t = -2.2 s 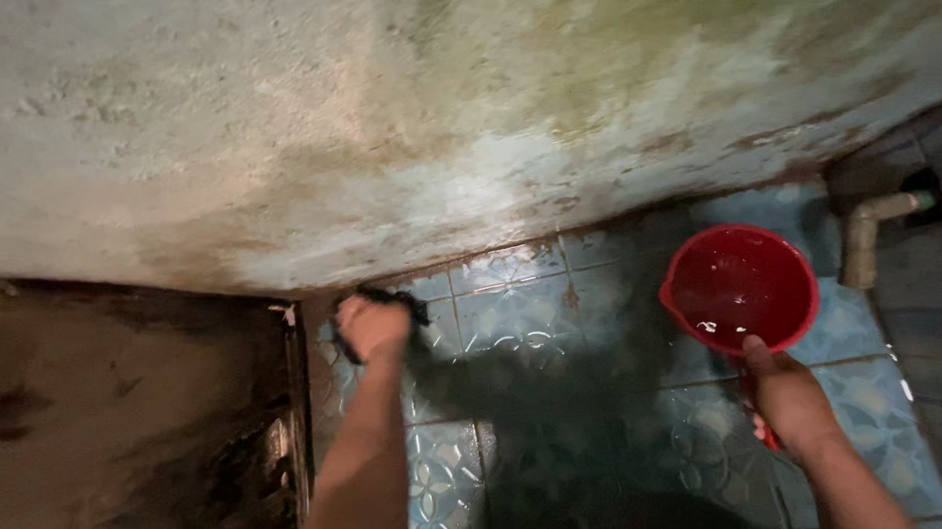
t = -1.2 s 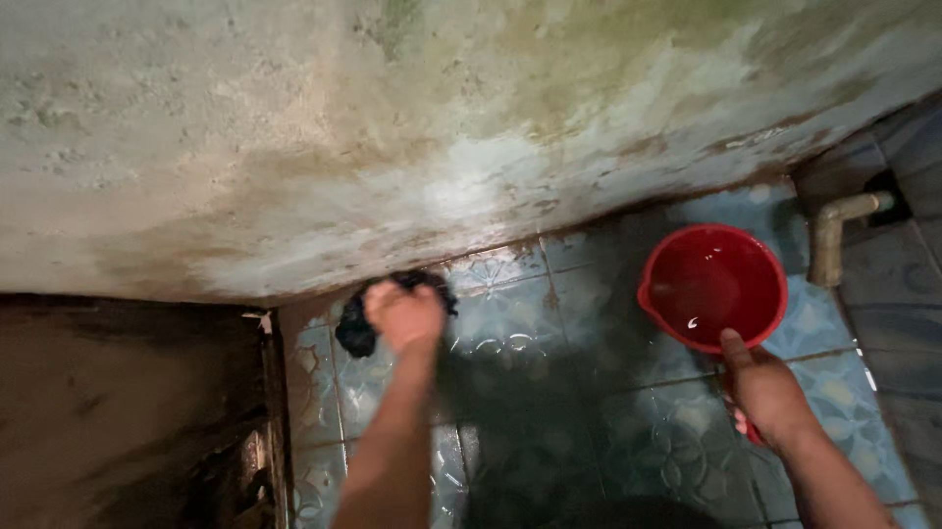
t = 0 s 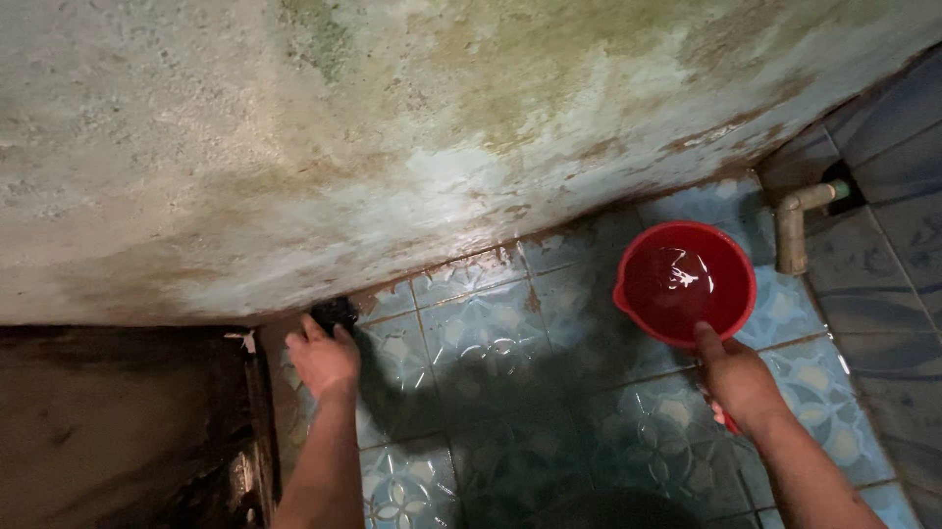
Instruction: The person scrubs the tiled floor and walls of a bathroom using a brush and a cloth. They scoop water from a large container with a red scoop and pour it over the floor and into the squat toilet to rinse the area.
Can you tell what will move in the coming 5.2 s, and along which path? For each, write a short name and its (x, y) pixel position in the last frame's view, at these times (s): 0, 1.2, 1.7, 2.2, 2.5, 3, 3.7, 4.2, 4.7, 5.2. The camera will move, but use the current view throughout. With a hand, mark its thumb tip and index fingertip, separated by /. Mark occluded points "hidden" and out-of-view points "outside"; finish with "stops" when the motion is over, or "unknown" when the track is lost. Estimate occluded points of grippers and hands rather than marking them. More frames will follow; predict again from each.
red plastic water scoop: (686, 285) (671, 274) (640, 277) (662, 272) (655, 275) (665, 277) (642, 281) (665, 284) (686, 304) (684, 303)
black cloth: (333, 316) (392, 284) (503, 260) (665, 269) (652, 268) (426, 263) (456, 268) (316, 361) (283, 347) (271, 336)
left hand: (337, 326)/(308, 320) (408, 288)/(404, 292) (512, 261)/(501, 257) (674, 283)/(674, 267) (635, 285)/(626, 255) (440, 272)/(428, 272) (463, 274)/(456, 266) (323, 370)/(296, 352) (294, 359)/(257, 331) (280, 338)/(239, 298)
right hand: (704, 324)/(694, 364) (696, 317)/(692, 362) (665, 314)/(658, 326) (682, 309)/(670, 341) (668, 307)/(660, 333) (686, 312)/(672, 351) (665, 338)/(669, 337) (683, 322)/(669, 379) (698, 347)/(683, 408) (700, 349)/(685, 414)

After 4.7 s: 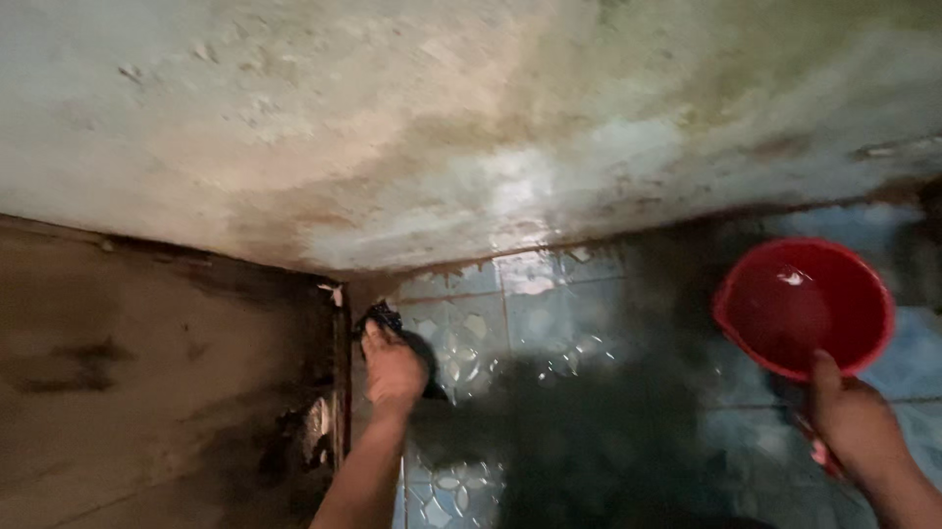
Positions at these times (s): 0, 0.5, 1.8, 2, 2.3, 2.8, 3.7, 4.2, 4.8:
red plastic water scoop: (804, 310) (802, 309) (799, 316) (790, 317) (794, 320) (769, 306) (890, 244) outside (922, 419)
black cloth: (397, 341) (390, 330) (396, 367) (371, 326) (408, 340) (508, 346) (739, 293) (797, 247) (775, 231)
left hand: (406, 352)/(377, 325) (397, 332)/(366, 294) (396, 407)/(393, 356) (389, 338)/(373, 294) (410, 378)/(412, 324) (507, 389)/(515, 351) (729, 311)/(743, 269) (783, 251)/(780, 224) (788, 270)/(789, 230)
right hand: (820, 353)/(805, 416) (822, 356)/(807, 422) (812, 358)/(800, 420) (814, 362)/(803, 424) (808, 361)/(800, 420) (795, 349)/(780, 397) (868, 344)/(895, 346) outside (914, 510)/(938, 518)

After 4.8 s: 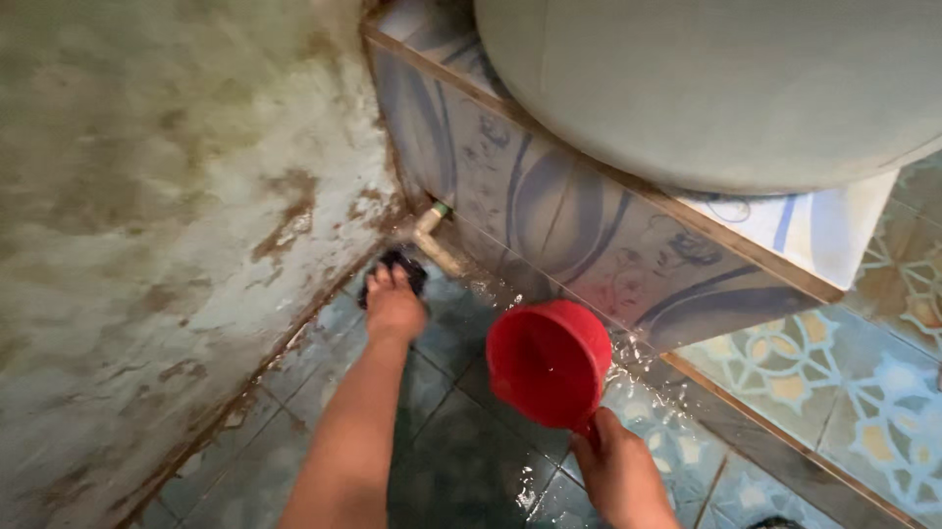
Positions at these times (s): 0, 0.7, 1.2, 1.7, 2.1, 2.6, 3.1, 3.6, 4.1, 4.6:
red plastic water scoop: (549, 363) (546, 386) (558, 408) (565, 392) (632, 447) (655, 510) (658, 512) (669, 508) (799, 374) (870, 349)
black cloth: (395, 273) (495, 292) (462, 284) (491, 307) (510, 310) (586, 363) (580, 354) (592, 374) (558, 352) (590, 361)
left hand: (424, 298)/(405, 265) (495, 321)/(498, 304) (461, 304)/(455, 287) (495, 325)/(484, 311) (518, 324)/(501, 296) (592, 361)/(591, 357) (578, 353)/(577, 356) (591, 367)/(596, 363) (566, 367)/(565, 348) (604, 398)/(608, 370)
right hand: (582, 440)/(596, 430) (578, 463)/(581, 435) (592, 479)/(586, 445) (599, 457)/(600, 439) (709, 502)/(701, 486) outside outside outside (851, 505)/(855, 466) (898, 476)/(903, 459)

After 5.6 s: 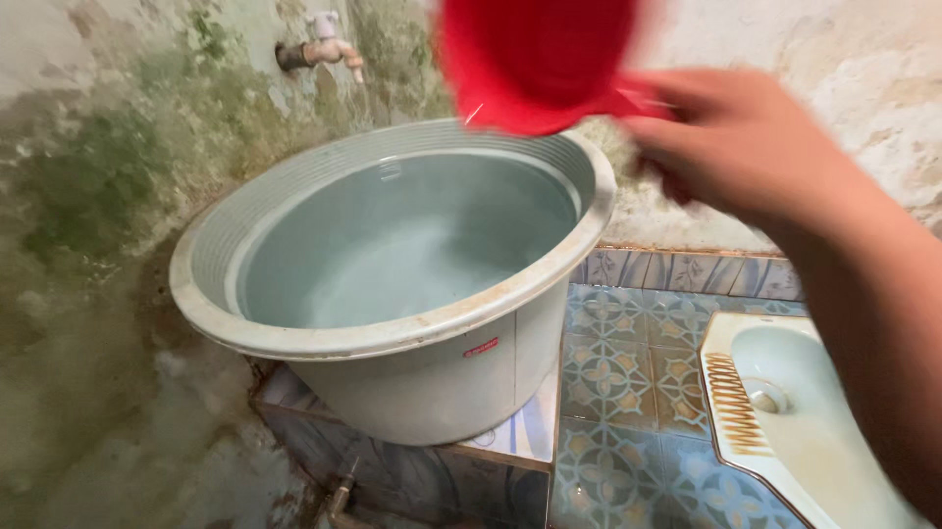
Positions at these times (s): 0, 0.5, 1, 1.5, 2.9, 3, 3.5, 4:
red plastic water scoop: (539, 56) (494, 203) (627, 296) (727, 366) (684, 411) stops
black cloth: outside outside outside (614, 489) (681, 409) (671, 416) (647, 380) (603, 431)
left hand: outside outside outside/(561, 517) (614, 487)/(599, 470) (609, 528)/(601, 458) outside/(603, 454) outside/(606, 457) (601, 522)/(600, 470)
right hand: (644, 136)/(621, 107) (561, 302)/(570, 302) outside (829, 417)/(826, 422) (679, 429)/(668, 386) (678, 446)/(652, 405) (635, 375)/(632, 373) (619, 475)/(608, 448)

